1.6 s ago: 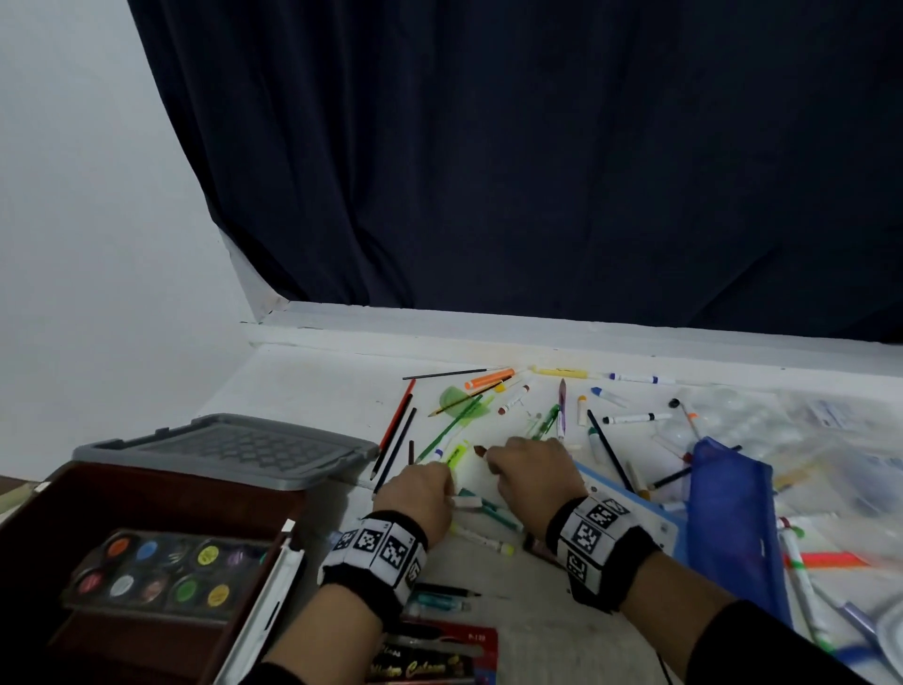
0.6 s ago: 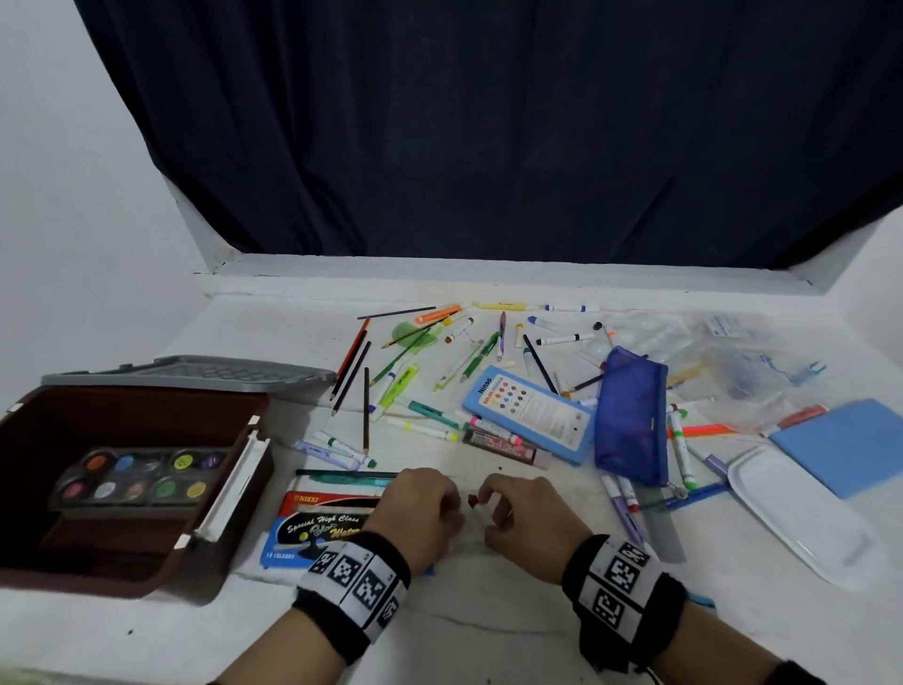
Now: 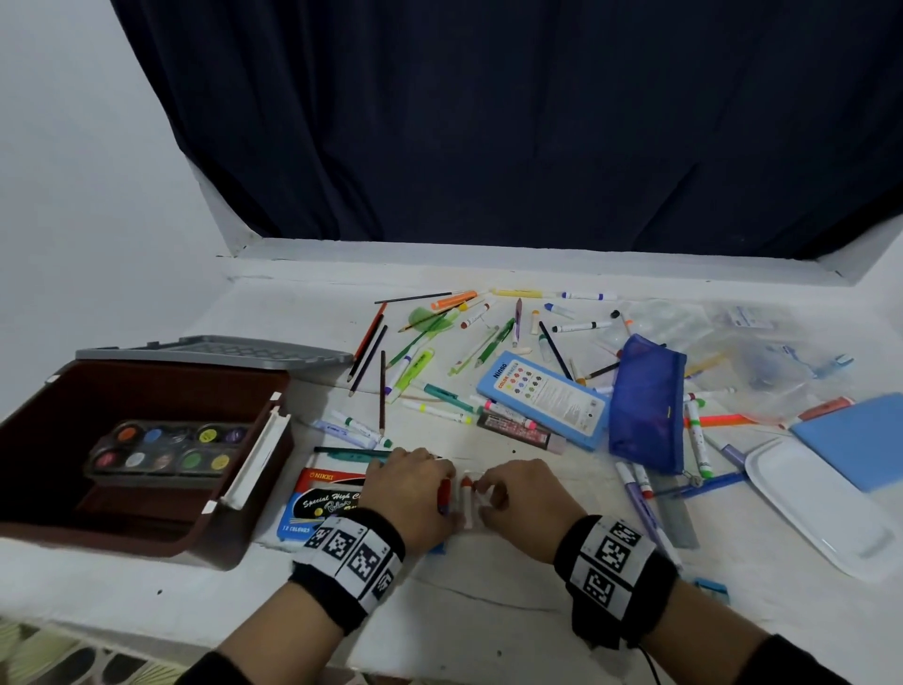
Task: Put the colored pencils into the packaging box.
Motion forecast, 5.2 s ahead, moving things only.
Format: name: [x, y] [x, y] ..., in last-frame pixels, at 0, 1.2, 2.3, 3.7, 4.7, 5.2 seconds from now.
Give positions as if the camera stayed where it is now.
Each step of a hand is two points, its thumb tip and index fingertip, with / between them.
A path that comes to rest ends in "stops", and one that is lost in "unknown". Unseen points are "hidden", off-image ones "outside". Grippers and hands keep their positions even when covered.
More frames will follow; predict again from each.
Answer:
blue and red watercolour box: [339, 508] [371, 507] [380, 515] hidden [362, 514] [362, 514]
paint tube with white cap: hidden hidden hidden hidden [458, 332] [462, 501]
paint tube with green cap: hidden hidden hidden [545, 326] [544, 342] [510, 491]
left hand: [462, 514]/[450, 474] [414, 551]/[428, 486] [440, 537]/[436, 477] [509, 333]/[512, 337] [478, 344]/[485, 330] [462, 504]/[473, 496]
right hand: [480, 504]/[474, 494] [467, 544]/[452, 486] [467, 540]/[469, 472] [549, 337]/[546, 340] [545, 360]/[541, 349] [510, 504]/[499, 493]

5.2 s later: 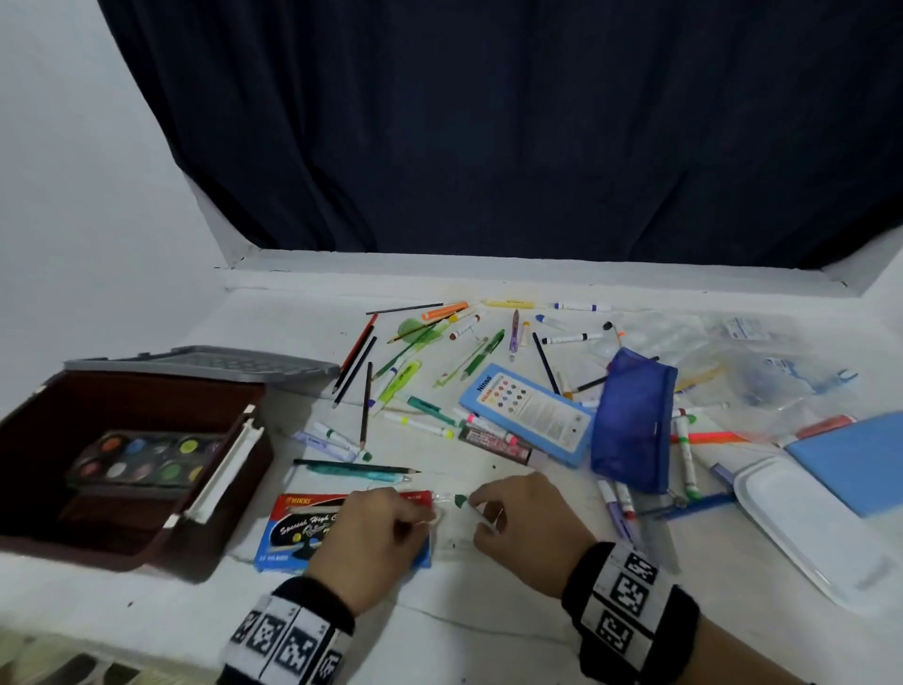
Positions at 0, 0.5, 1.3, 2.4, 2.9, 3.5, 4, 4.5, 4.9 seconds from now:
paint tube with green cap: [474, 511] [446, 528] [438, 534] [439, 510] stops
paint tube with orange-yellow cap: [525, 333] [525, 333] [525, 333] [525, 333] [527, 321] [529, 306] [462, 349] [438, 519] [453, 513]
paint tube with ochre cap: hidden hidden hidden hidden hidden [565, 346] [533, 357] [477, 501] [472, 509]
left hand: [431, 522]/[443, 514] [433, 538]/[433, 524] [439, 550]/[443, 499] [481, 399]/[480, 392] [530, 330]/[535, 328] [525, 313]/[532, 315] [455, 372]/[463, 339] [440, 521]/[453, 510] [457, 520]/[446, 529]
right hand: [478, 524]/[468, 511] [445, 532]/[449, 513] [448, 536]/[451, 516] [548, 394]/[551, 394] [571, 388]/[559, 381] [570, 354]/[566, 337] [523, 365]/[526, 361] [465, 495]/[471, 503] [461, 505]/[462, 510]

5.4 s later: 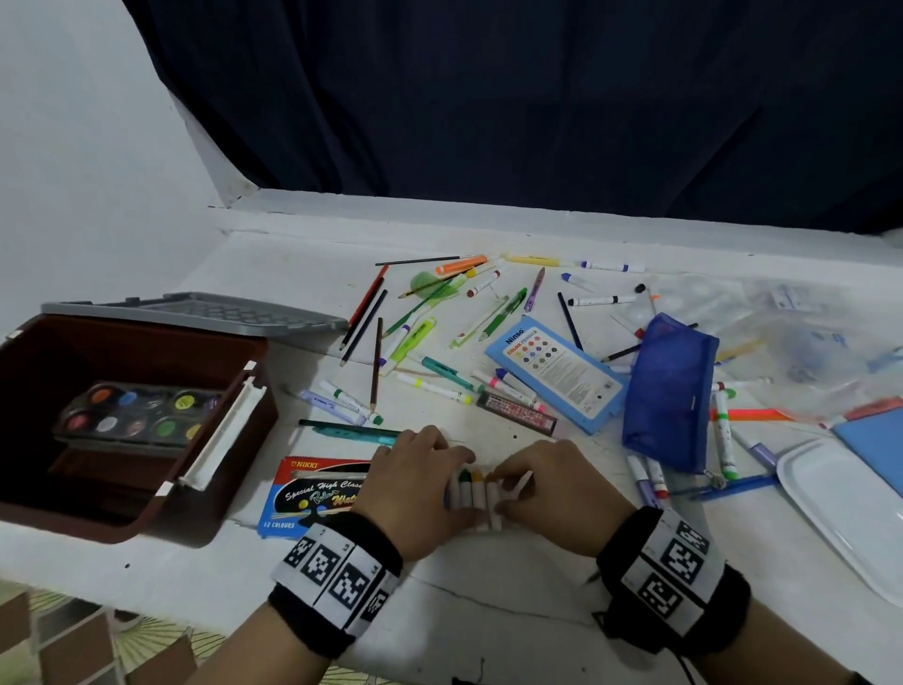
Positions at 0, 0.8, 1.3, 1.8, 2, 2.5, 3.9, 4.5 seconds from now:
paint tube with orange-yellow cap: [478, 493] [471, 470] [472, 482] stops
paint tube with ochre cap: [494, 501] [486, 473] [485, 482] stops
left hand: [490, 510]/[478, 454] [474, 487]/[469, 434] [471, 480]/[478, 443] [465, 438]/[464, 430] [471, 440]/[464, 435] [459, 430]/[465, 432] [486, 471]/[471, 440] [485, 471]/[469, 439]
right hand: [492, 503]/[486, 482] [469, 482]/[474, 461] [512, 399]/[511, 394] [495, 397]/[501, 399] [477, 449]/[484, 439] [479, 473]/[486, 473] [533, 386]/[526, 379] [517, 383]/[516, 377]

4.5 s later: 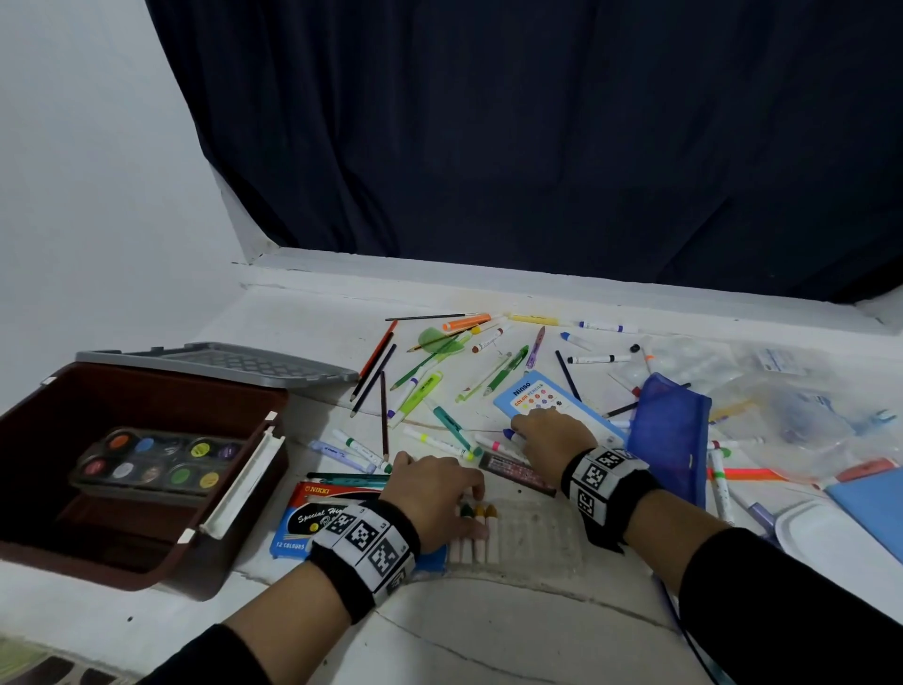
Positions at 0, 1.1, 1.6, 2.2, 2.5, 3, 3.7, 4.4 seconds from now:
paint tube with dark blue cap: [518, 439] [504, 533] [503, 534] [499, 519] stops
paint tube with yellow cap: hidden hidden hidden [492, 310] [494, 314] [498, 321] [502, 331] [497, 539]
paint tube with blue cap: [577, 340] [577, 340] [577, 340] [577, 340] [577, 340] [569, 333] [568, 339] [546, 510]
left hand: [491, 526]/[475, 493] [490, 528]/[474, 492] [488, 522]/[479, 487] [514, 393]/[507, 381] [498, 330]/[497, 318] [479, 322]/[485, 323] [495, 341]/[501, 329] [501, 535]/[503, 525]
right hand: [520, 437]/[520, 432] [497, 535]/[502, 532] [495, 524]/[495, 508] [564, 389]/[569, 395] [590, 346]/[591, 346] [579, 338]/[563, 327] [571, 350]/[564, 349] [550, 530]/[547, 510]

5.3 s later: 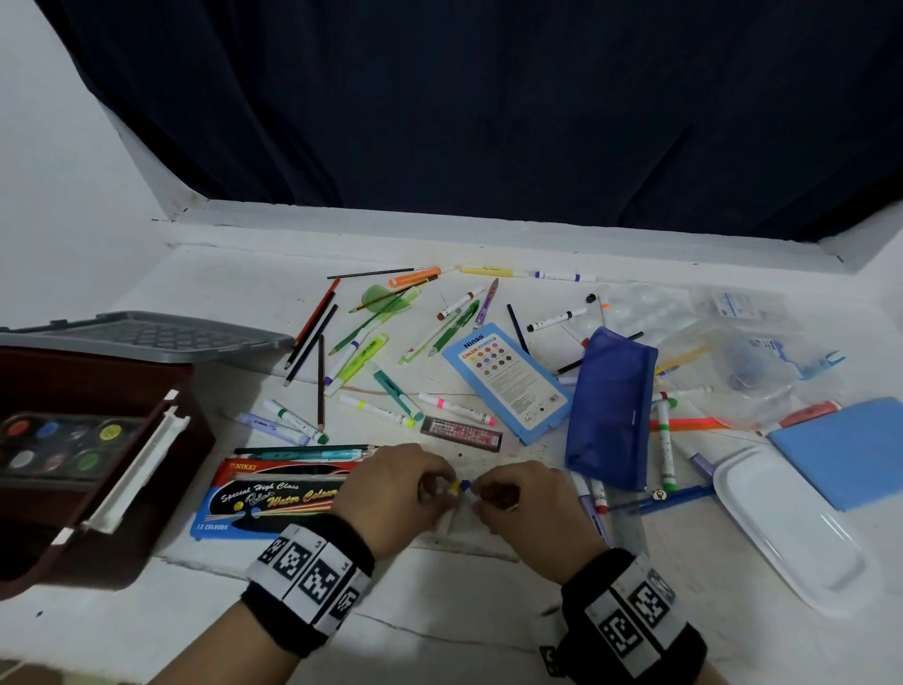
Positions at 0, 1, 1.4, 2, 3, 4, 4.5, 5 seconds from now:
paint tube with yellow cap: [450, 506] [448, 490] stops
clear plastic container: [748, 374] [748, 374] [748, 374] [748, 374] [733, 389] [700, 334] [682, 472] [776, 536]
white plastic container lid: [793, 525] [793, 525] [793, 525] [793, 525] [714, 530] [778, 502] [778, 551] [812, 580]
left hand: [461, 492]/[459, 472] [455, 502]/[448, 459] [457, 503]/[448, 458] [459, 497]/[459, 464] [721, 383]/[804, 346] [814, 401]/[705, 280] [778, 567]/[648, 404] [876, 647]/[734, 478]
right hand: [473, 500]/[467, 487] [459, 508]/[463, 507] [449, 506]/[457, 487] [533, 483]/[528, 465] [780, 513]/[731, 449] [864, 492]/[872, 480] [841, 568]/[847, 557] [847, 514]/[834, 522]

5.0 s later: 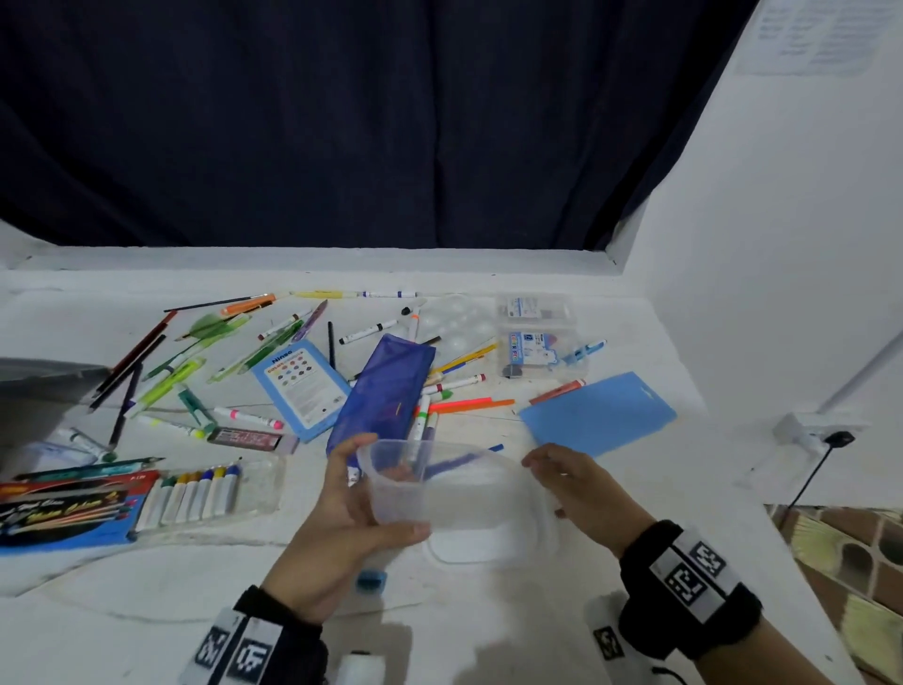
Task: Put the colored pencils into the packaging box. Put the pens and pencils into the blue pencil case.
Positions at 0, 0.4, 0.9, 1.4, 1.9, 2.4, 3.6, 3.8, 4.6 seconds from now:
clear plastic container: [444, 487] [489, 497] [486, 504] [519, 509] [500, 514] stops
white plastic container lid: [487, 523] [492, 524] [487, 521] [519, 527] [500, 527] stops
blue mesh pencil case: [382, 395] [382, 395] [386, 398] [386, 400] [391, 390] [365, 403] [272, 530] [253, 527] [215, 530]
left hand: [430, 552]/[389, 439] [486, 547]/[456, 434] [396, 462]/[395, 420] [400, 468]/[381, 451] [351, 417]/[363, 395] [254, 430]/[300, 408] [141, 558]/[197, 515] [131, 568]/[178, 518] [150, 591]/[159, 506]
right hand: [533, 466]/[520, 474] [530, 490]/[526, 459] [523, 484]/[524, 452] [555, 484]/[557, 454] [510, 449]/[506, 419] [423, 411]/[418, 396] [338, 503]/[318, 490] [348, 541]/[342, 506] [299, 507]/[283, 507]

